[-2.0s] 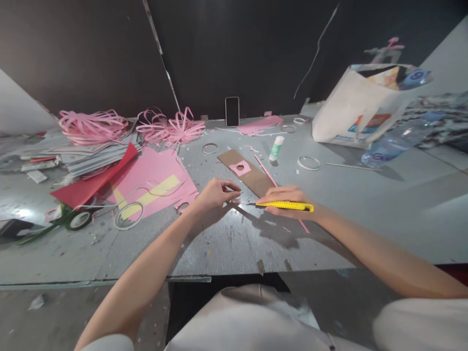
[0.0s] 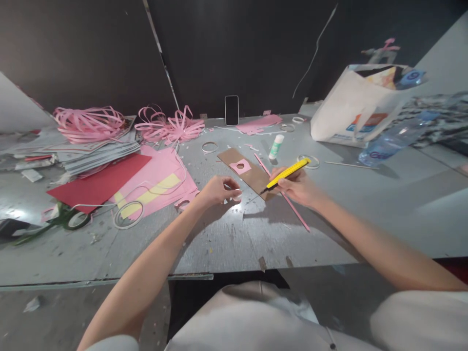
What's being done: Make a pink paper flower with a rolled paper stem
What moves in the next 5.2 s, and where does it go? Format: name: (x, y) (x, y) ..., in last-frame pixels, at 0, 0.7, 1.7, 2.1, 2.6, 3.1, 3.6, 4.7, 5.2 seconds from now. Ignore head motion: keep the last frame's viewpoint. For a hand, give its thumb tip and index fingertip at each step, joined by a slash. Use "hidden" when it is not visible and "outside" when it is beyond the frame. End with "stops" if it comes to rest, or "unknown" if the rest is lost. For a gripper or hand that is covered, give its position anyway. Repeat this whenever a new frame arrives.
yellow utility knife: (282, 175) (273, 176) (274, 175) (273, 173) (282, 172) (290, 170) stops
left hand: (241, 193)/(238, 193) (241, 193)/(237, 196) (240, 193)/(238, 195) (241, 193)/(237, 196) (241, 192)/(238, 194) (239, 191)/(241, 194) (247, 191)/(247, 185) (239, 200)/(242, 189) (238, 198)/(245, 190)
right hand: (277, 181)/(274, 181) (261, 181)/(261, 182) (263, 179)/(263, 182) (262, 175)/(264, 180) (273, 171)/(276, 176) (281, 163)/(283, 171) (280, 167)/(284, 172) (273, 169)/(274, 172) (273, 170)/(274, 173)

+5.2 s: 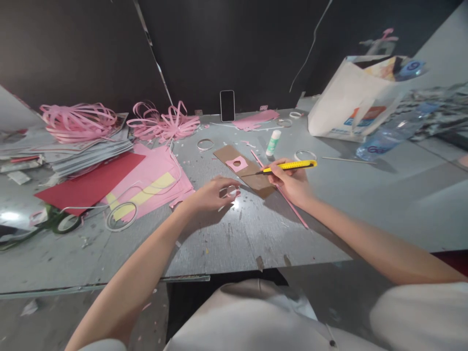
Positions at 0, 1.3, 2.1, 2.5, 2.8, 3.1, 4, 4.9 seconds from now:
yellow utility knife: (284, 167) (287, 166) (272, 174) (261, 161) (253, 163) stops
left hand: (234, 197)/(242, 188) (236, 189)/(239, 184) (233, 191)/(231, 192) stops
right hand: (270, 166)/(271, 170) (275, 166)/(280, 169) (265, 175)/(268, 170) (250, 166)/(258, 162) (241, 171)/(251, 167) (243, 172)/(250, 167) (245, 171)/(254, 165) (243, 167)/(251, 165)

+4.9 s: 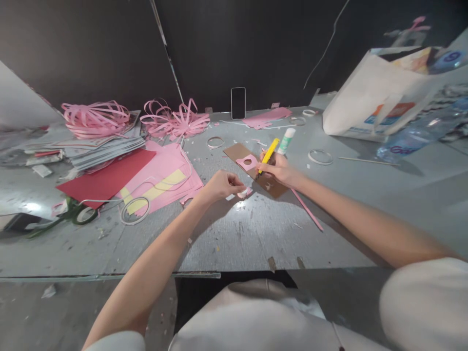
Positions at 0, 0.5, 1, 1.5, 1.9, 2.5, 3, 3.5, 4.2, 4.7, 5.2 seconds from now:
yellow utility knife: (266, 159) (269, 157) (272, 156) (298, 158) (292, 187) (286, 195) (294, 199) (298, 199) (296, 201) stops
left hand: (246, 189)/(241, 193) (245, 189)/(241, 193) (246, 189)/(242, 193) (245, 189)/(241, 191) (244, 189)/(237, 182) (246, 189)/(232, 184) stops
right hand: (255, 165)/(263, 163) (256, 162)/(267, 161) (258, 160)/(269, 161) (283, 158)/(292, 160) (280, 184)/(270, 183) (272, 195)/(261, 193) (279, 197)/(271, 197) (282, 195)/(274, 197) (278, 197)/(270, 200) stops

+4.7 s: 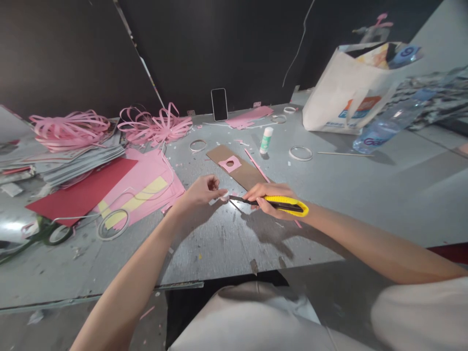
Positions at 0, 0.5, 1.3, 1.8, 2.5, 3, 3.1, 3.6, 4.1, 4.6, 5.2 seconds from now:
left hand: (227, 191)/(215, 190) (227, 192)/(215, 191) (227, 191)/(216, 191) (228, 193)/(227, 195) (225, 191)/(227, 193) (225, 189)/(226, 195) (225, 189)/(225, 195) (224, 188)/(224, 195) (225, 188)/(224, 195) (225, 188)/(225, 196) (224, 189)/(228, 189)
right hand: (257, 201)/(248, 204) (256, 201)/(250, 204) (260, 191)/(255, 196) (259, 190)/(253, 192) stops

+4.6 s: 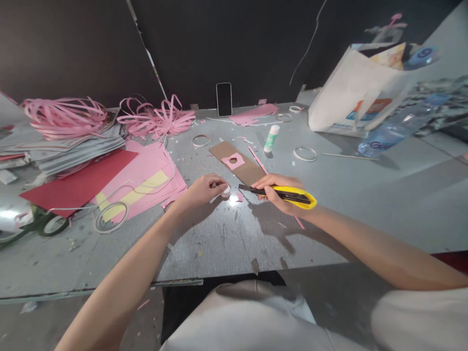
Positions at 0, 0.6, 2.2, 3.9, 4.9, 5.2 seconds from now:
yellow utility knife: (281, 195) (281, 194) (280, 199) (250, 210) stops
small pink paper disc: (226, 193) (226, 193) hidden (234, 183) (246, 190) (247, 189)
left hand: (227, 185)/(227, 193) (226, 186)/(231, 187) (224, 193)/(226, 193) (233, 178)/(234, 175) (245, 188)/(241, 185) (244, 187)/(240, 185)
right hand: (264, 188)/(257, 191) (264, 188)/(257, 190) (266, 192)/(259, 195) (251, 198)/(237, 199) (249, 191)/(254, 196) (250, 192)/(254, 196)

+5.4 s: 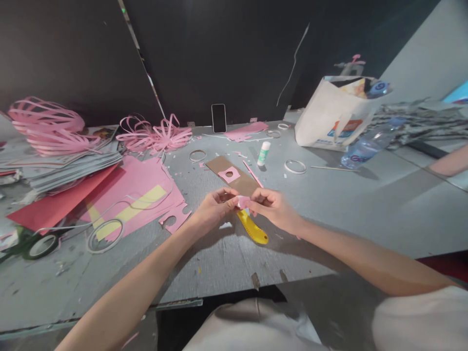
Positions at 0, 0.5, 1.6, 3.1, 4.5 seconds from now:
yellow utility knife: (249, 224) (249, 224) (249, 224) (247, 221) (253, 197)
small pink paper disc: (244, 202) (243, 201) (242, 201) (219, 190) (217, 193)
left hand: (241, 199)/(238, 198) (240, 196)/(241, 196) (247, 203)/(245, 195) (215, 195)/(223, 190) (218, 196)/(220, 191)
right hand: (246, 204)/(251, 209) (246, 203)/(253, 208) (245, 201)/(250, 208) (241, 216)/(242, 212) (252, 203)/(243, 195)

